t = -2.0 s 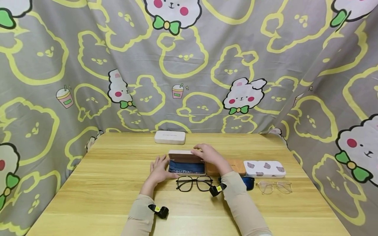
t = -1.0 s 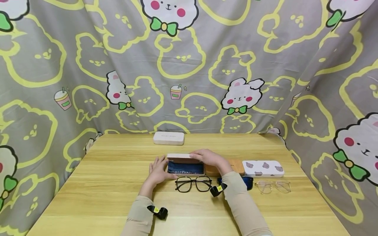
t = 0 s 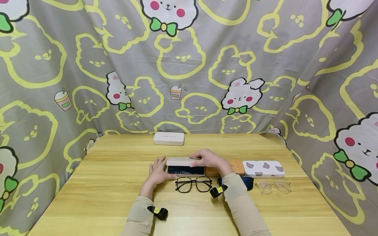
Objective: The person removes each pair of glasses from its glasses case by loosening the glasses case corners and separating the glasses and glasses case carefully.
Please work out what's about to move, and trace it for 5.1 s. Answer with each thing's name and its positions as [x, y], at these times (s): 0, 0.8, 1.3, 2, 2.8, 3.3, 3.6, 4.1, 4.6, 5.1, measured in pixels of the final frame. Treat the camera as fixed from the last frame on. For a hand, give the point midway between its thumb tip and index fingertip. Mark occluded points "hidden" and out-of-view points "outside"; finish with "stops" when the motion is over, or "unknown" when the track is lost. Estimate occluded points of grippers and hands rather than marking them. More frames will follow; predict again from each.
right hand: [189, 162] [190, 166] [190, 168] [190, 169] [190, 168] [188, 166] [187, 164] [185, 152] [182, 139] [180, 136]

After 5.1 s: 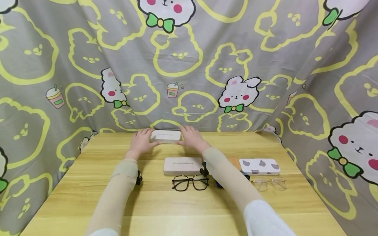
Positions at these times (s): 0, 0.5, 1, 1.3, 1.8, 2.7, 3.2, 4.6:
white glasses case: [166, 136] [167, 136] [166, 136] [166, 137] [166, 136] [166, 136] [163, 134] [152, 141]
left hand: [156, 136] [158, 136] [158, 137] [158, 137] [158, 137] [156, 137] [154, 135] [142, 142]
right hand: [177, 134] [176, 136] [176, 137] [176, 137] [176, 136] [177, 136] [175, 134] [167, 141]

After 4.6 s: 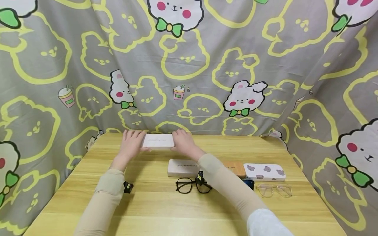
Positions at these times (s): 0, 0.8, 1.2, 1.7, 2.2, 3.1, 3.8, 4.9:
white glasses case: [158, 142] [151, 152] [149, 157] [149, 161] [149, 164] stops
left hand: [147, 142] [140, 153] [138, 157] [138, 161] [139, 164] [140, 166] [136, 165] [137, 168]
right hand: [172, 143] [165, 155] [163, 159] [162, 163] [162, 166] [163, 167] [156, 163] [148, 168]

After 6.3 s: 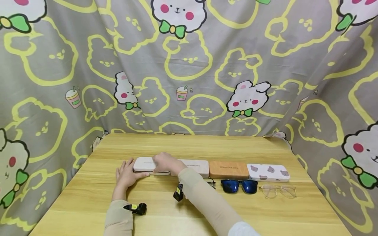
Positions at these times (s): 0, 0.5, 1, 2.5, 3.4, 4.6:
right hand: [154, 171] [153, 168] [153, 166] [152, 160] [152, 159] [155, 156]

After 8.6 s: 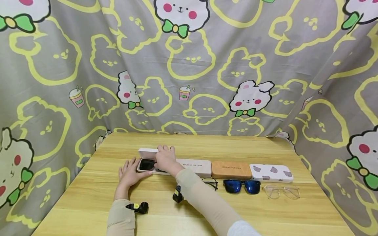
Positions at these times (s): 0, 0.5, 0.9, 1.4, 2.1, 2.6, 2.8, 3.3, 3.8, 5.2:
black sunglasses: [155, 165] [155, 164] [154, 163] [153, 163] [152, 162] [152, 162] [153, 162] [154, 167] [154, 173] [158, 183]
right hand: [155, 166] [155, 166] [155, 165] [153, 165] [153, 164] [154, 163] [154, 163] [155, 168] [156, 173] [161, 184]

